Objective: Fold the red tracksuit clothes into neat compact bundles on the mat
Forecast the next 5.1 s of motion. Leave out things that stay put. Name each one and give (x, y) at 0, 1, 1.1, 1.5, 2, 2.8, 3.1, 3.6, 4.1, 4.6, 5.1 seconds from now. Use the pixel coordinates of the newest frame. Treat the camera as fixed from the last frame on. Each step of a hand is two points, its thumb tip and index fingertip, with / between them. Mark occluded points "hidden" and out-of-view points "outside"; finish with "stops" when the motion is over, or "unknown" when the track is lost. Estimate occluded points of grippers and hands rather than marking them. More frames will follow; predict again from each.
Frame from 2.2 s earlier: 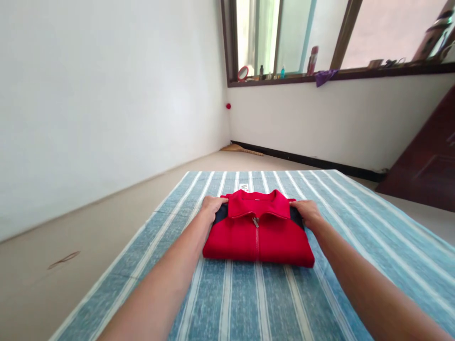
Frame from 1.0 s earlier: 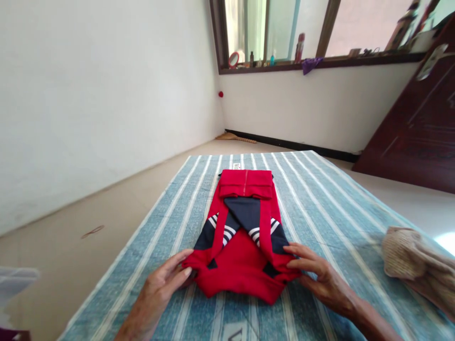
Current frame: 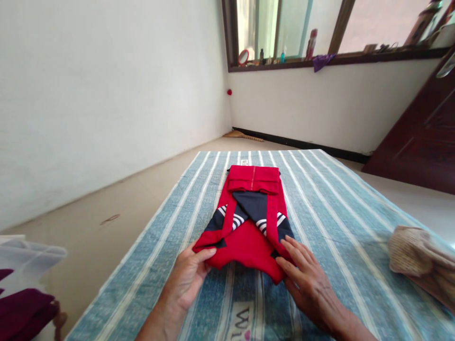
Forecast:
left hand: (220, 249)/(215, 232) (274, 239)/(264, 217) (270, 236)/(261, 213) (264, 242)/(259, 217) (268, 240)/(259, 215) (270, 243)/(271, 230) (277, 250)/(280, 250) (278, 259)/(280, 258) (283, 265)/(282, 255) (291, 270)/(282, 261) (294, 275)/(289, 264)
right hand: (289, 270)/(275, 261) (290, 262)/(299, 237) (291, 264)/(299, 238) (291, 267)/(288, 250) (288, 268)/(288, 251) (289, 265)/(289, 266) (290, 268)/(289, 268) (286, 265)/(281, 270) unknown

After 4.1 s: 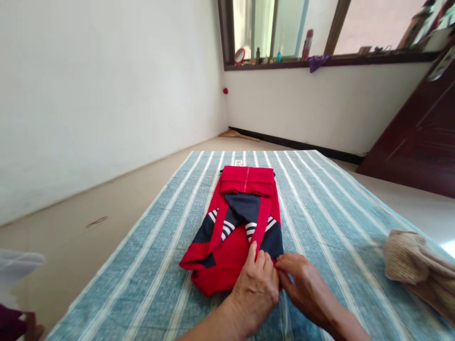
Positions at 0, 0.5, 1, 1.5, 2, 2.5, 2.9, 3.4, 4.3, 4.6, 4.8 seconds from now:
left hand: (275, 276)/(275, 264) (284, 280)/(275, 270) (287, 286)/(282, 273) (291, 290)/(285, 280) (287, 297)/(281, 290) (267, 289)/(269, 293) (246, 215)/(242, 214) (237, 220)/(235, 210) (252, 225)/(247, 218) (249, 230)/(247, 217) (251, 232)/(248, 218)

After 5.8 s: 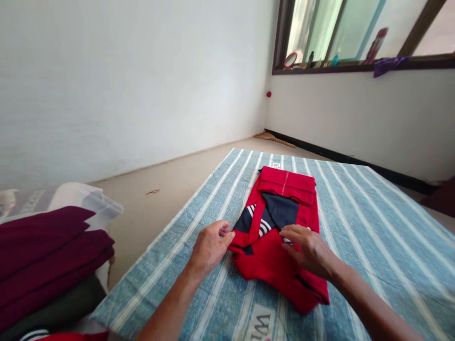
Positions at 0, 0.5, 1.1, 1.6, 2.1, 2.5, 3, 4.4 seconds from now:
left hand: (233, 233)/(232, 229) (239, 248)/(228, 236) (228, 253)/(235, 237) (230, 258)/(240, 253) (253, 240)/(262, 236) (257, 242)/(264, 244) (258, 240)/(262, 242) (256, 238)/(258, 248)
right hand: (284, 243)/(277, 241) (253, 241)/(254, 246) (262, 244)/(264, 252) (268, 243)/(266, 251) (273, 237)/(260, 241) (268, 218)/(263, 222) (276, 224)/(268, 224) (270, 226)/(271, 228)

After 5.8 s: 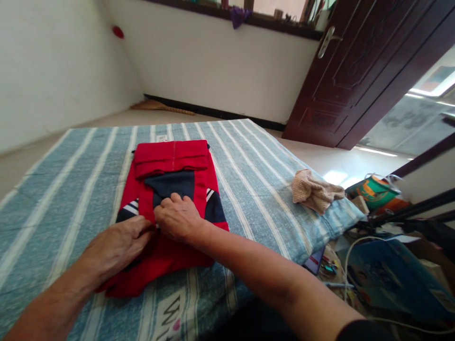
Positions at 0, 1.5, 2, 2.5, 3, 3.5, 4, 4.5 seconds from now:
red and navy tracksuit jacket: (169, 213) (171, 213) (172, 216) (173, 218) (176, 220) (173, 223) (170, 222) (170, 222)
left hand: (153, 229)/(153, 235) (156, 221)/(168, 208) (156, 228)/(170, 210) (162, 228)/(175, 213) (163, 230)/(177, 213) (162, 232)/(179, 214) (150, 229)/(163, 203) (147, 228)/(162, 208)
right hand: (158, 218)/(162, 218) (167, 196)/(170, 198) (176, 195)/(176, 196) unknown

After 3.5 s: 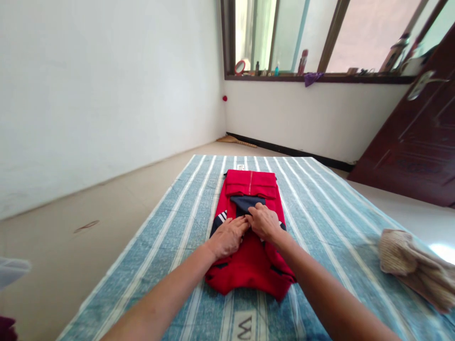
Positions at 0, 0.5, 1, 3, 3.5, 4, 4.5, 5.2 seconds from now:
red and navy tracksuit jacket: (250, 233) (248, 231) (249, 231) (247, 189) (248, 190) (247, 191) (248, 188) (248, 185)
left hand: (242, 237)/(254, 227) (234, 231)/(245, 213) (233, 229)/(244, 217) (226, 182)/(234, 186) (230, 169)/(232, 174) unknown
right hand: (247, 216)/(249, 219) (246, 229)/(245, 226) (285, 233)/(272, 229) (280, 185)/(274, 190) (268, 176)/(266, 176) (266, 174)/(266, 175) (265, 173)/(263, 171) (263, 178)/(262, 180)

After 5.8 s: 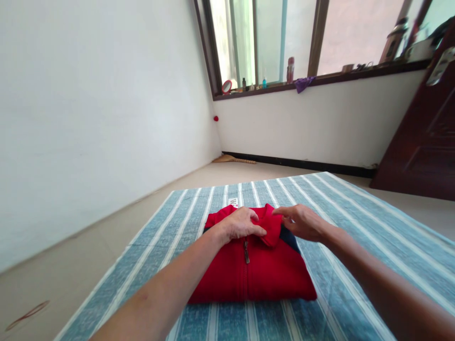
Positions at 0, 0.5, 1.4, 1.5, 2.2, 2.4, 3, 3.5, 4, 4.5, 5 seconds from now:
right hand: (283, 223)/(271, 225) (276, 217)/(268, 219) (224, 226)/(233, 227) (224, 227)/(234, 228) (224, 226)/(235, 227) (218, 221)/(231, 223) (224, 222)/(230, 219) (226, 221)/(231, 222) (216, 232)/(231, 227) (219, 234)/(226, 223) (226, 249)/(228, 241)

